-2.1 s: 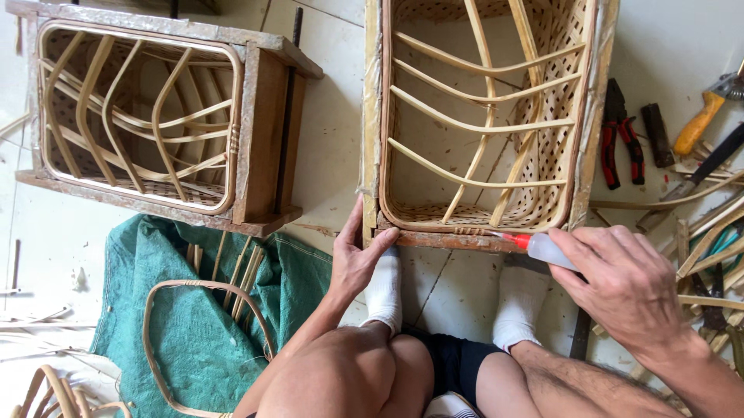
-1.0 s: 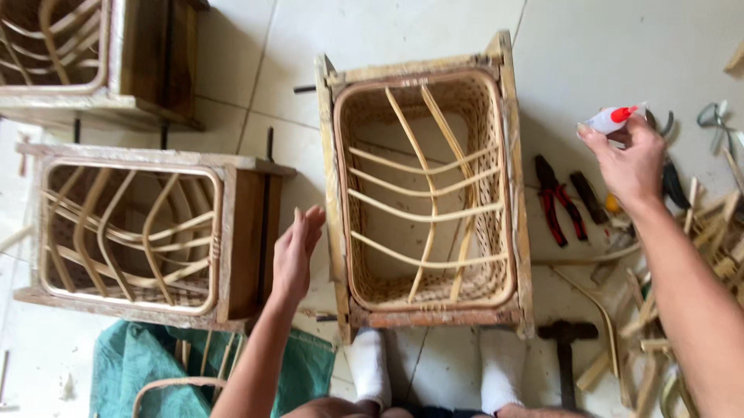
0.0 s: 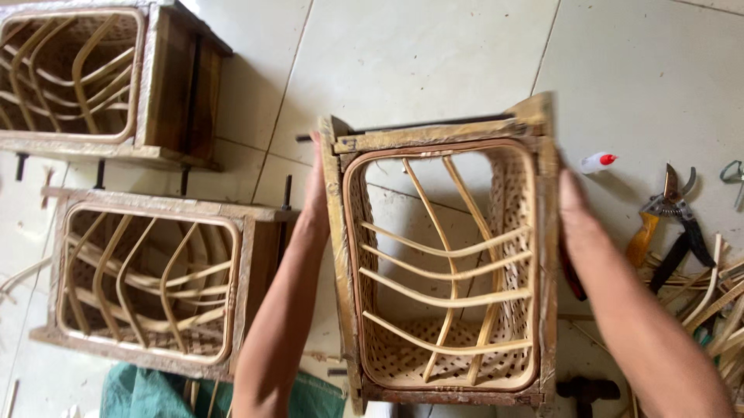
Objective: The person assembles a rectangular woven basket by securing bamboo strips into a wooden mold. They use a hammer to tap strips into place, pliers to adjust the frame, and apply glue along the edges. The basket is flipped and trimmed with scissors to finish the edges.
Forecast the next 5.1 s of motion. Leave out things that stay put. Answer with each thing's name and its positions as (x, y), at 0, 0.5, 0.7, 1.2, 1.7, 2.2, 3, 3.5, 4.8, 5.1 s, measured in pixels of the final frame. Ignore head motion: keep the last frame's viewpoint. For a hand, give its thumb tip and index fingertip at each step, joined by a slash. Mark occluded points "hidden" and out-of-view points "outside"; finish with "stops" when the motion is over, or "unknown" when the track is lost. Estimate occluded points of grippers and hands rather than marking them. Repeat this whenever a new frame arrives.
wooden mold with woven basket: (442, 261) (489, 198) (479, 193) (534, 138) (485, 187) (446, 218) (441, 253) (447, 248) (442, 243) (443, 241)
knife with black blade and wooden handle: (657, 282) (657, 282) (657, 282) (657, 282) (657, 282) (657, 282) (657, 282) (657, 282) (564, 404) (562, 395)
left hand: (310, 138)/(351, 141) (280, 275)/(317, 223) (363, 308)/(360, 284) (384, 155)/(357, 148) (371, 293)/(369, 310) (381, 345)/(382, 341) (468, 389)/(462, 341) (467, 381)/(467, 342) (487, 374)/(487, 331) (490, 367)/(504, 335)
right hand: (564, 130)/(523, 130) (669, 281)/(624, 260) (623, 324)/(596, 300) (441, 208)/(453, 190) (681, 307)/(632, 278) (539, 357)/(551, 329) outside (658, 323)/(665, 311) outside/(552, 372) (573, 417)/(554, 367)

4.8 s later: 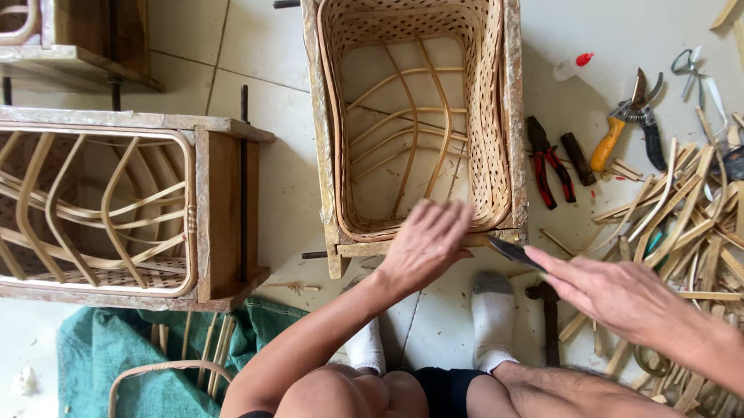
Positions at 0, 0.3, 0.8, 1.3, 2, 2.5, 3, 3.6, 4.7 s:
wooden mold with woven basket: (416, 122) (417, 123) (417, 121) (415, 127) (443, 126) (435, 126) (427, 116) (422, 107) (444, 120)
knife with black blade and wooden handle: (541, 265) (539, 253) (538, 254) (559, 254) (423, 279) (424, 287) (433, 182) (326, 92) outside
left hand: (467, 251)/(466, 206) (469, 247)/(482, 211) (468, 244)/(487, 209) (453, 254)/(463, 221) (367, 230)/(347, 198) (378, 230)/(350, 196) (382, 224)/(338, 187) (377, 201)/(334, 175) (369, 119)/(311, 88)
right hand: (555, 291)/(528, 242) (551, 271)/(531, 234) (542, 274)/(524, 231) (562, 273)/(543, 232) (419, 291)/(415, 258) (414, 295)/(417, 259) (471, 186)/(430, 172) (348, 139)/(358, 128) outside

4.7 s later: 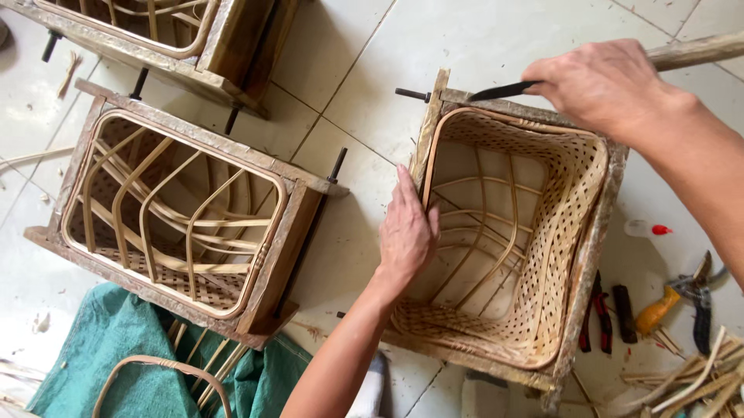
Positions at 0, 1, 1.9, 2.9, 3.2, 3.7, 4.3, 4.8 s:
wooden mold with woven basket: (506, 238) (493, 245) (487, 245) (487, 245) (495, 234) (493, 243) (494, 237) (488, 237)
knife with black blade and wooden handle: (570, 79) (679, 129) (680, 144) (699, 157) (654, 308) (642, 279) (642, 308) outside
left hand: (436, 210)/(395, 167) (437, 215)/(398, 175) (527, 155)/(505, 104) (561, 158)/(535, 117) (580, 221)/(557, 186) (604, 301)/(543, 243) (592, 300)/(548, 243) (595, 301)/(551, 240)
right hand: (531, 89)/(524, 81) (683, 138)/(680, 131) (683, 140)/(661, 139) (706, 170)/(709, 173) (635, 257)/(627, 269) (609, 240)/(614, 260) (618, 268)/(622, 288) (677, 403)/(666, 392)

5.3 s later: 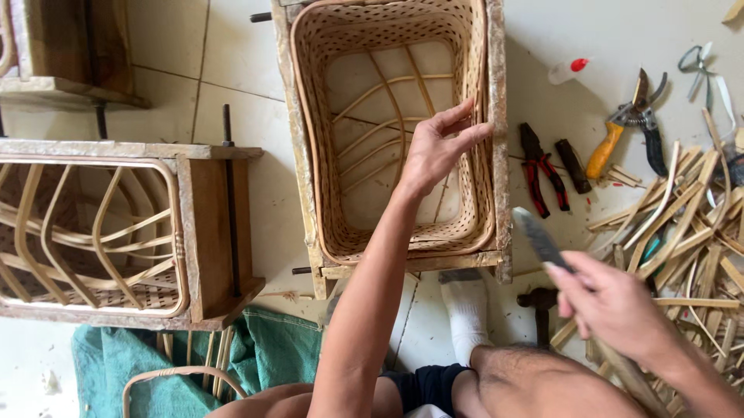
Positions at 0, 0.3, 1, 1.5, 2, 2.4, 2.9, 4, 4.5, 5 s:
wooden mold with woven basket: (393, 130) (395, 134) (405, 132) (397, 132) (379, 113) (410, 103) (404, 95) (373, 108) (399, 108) (372, 106)
knife with black blade and wooden handle: (575, 290) (557, 274) (563, 263) (625, 275) (590, 305) hidden hidden hidden (570, 309) (570, 309)
green-handled scissors: (651, 244) (651, 244) (651, 244) (651, 244) (651, 244) (651, 244) (651, 244) (651, 244) (651, 244) (652, 274)
wooden mold with basket and bamboo braces: (107, 235) (107, 235) (107, 235) (107, 235) (107, 235) (107, 235) (98, 199) (151, 211) stops
left hand: (485, 127)/(469, 100) (482, 134)/(471, 109) (486, 133)/(479, 113) (507, 144)/(449, 102) (471, 148)/(446, 93) (482, 185)/(465, 118) (154, 267)/(148, 283) (435, 212)/(414, 193) (420, 231)/(418, 170) (399, 226)/(386, 192)
right hand: (557, 276)/(546, 258) (523, 246)/(525, 244) (525, 234)/(527, 239) (612, 281)/(626, 266) (578, 301)/(611, 285) (555, 239)/(572, 206) (470, 198)/(473, 198) (539, 286)/(539, 266) (644, 307)/(643, 301) (621, 269)/(629, 265)

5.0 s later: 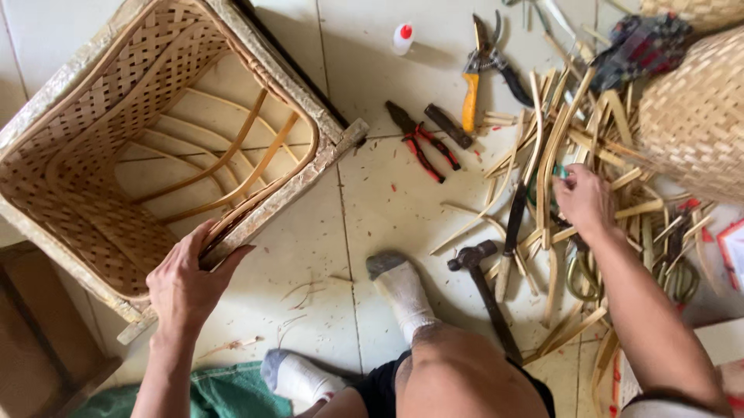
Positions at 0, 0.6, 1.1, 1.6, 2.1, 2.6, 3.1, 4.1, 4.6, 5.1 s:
wooden mold with woven basket: (163, 151) (155, 161) (195, 155) (230, 165) (229, 172) (227, 171) (227, 172) (227, 176) (235, 168) (233, 167)
green-handled scissors: (558, 174) (534, 176) (552, 182) (544, 209) (350, 195) (358, 192) (346, 194) (353, 198) (315, 211) (304, 212)
left hand: (246, 250)/(210, 225) (244, 252)/(205, 225) (259, 250)/(227, 231) (275, 270)/(253, 254) (276, 273)/(249, 252) (267, 278)/(232, 249) (252, 280)/(223, 261) (253, 283)/(222, 263) stops
right hand: (555, 180)/(564, 171) (525, 190)/(527, 186) (537, 195)/(563, 194) (529, 235)/(537, 211) (353, 221)/(357, 184) (360, 212)/(370, 181) (353, 221)/(360, 176) (358, 216)/(369, 183) (325, 234)/(331, 196) (316, 233)/(319, 193)

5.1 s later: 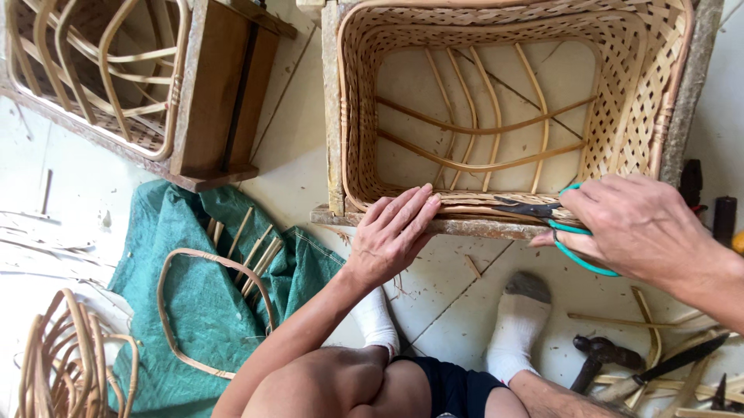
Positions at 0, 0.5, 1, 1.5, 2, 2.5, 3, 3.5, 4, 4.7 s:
wooden mold with woven basket: (511, 110) (515, 111) (513, 109) (513, 109) (504, 109) (499, 106) (498, 108) (495, 108) (487, 108) (481, 110)
green-handled scissors: (556, 218) (539, 217) (531, 219) (522, 214) (496, 208) (491, 210) (480, 212) (459, 210) (461, 212) (448, 214)
left hand: (429, 231)/(435, 196) (432, 231)/(436, 198) (428, 231)/(433, 198) (416, 235)/(404, 201) (392, 228)/(388, 204) (393, 230)/(390, 205) (391, 233)/(377, 204) (371, 227)/(360, 200) stops
right hand: (545, 245)/(583, 212) (526, 248)/(562, 210) (519, 248)/(553, 211) (509, 243)/(546, 209) (484, 238)/(522, 199) (487, 243)/(519, 208) (475, 241)/(506, 204) (451, 241)/(480, 199) (457, 245)/(485, 206) (437, 246)/(465, 203)

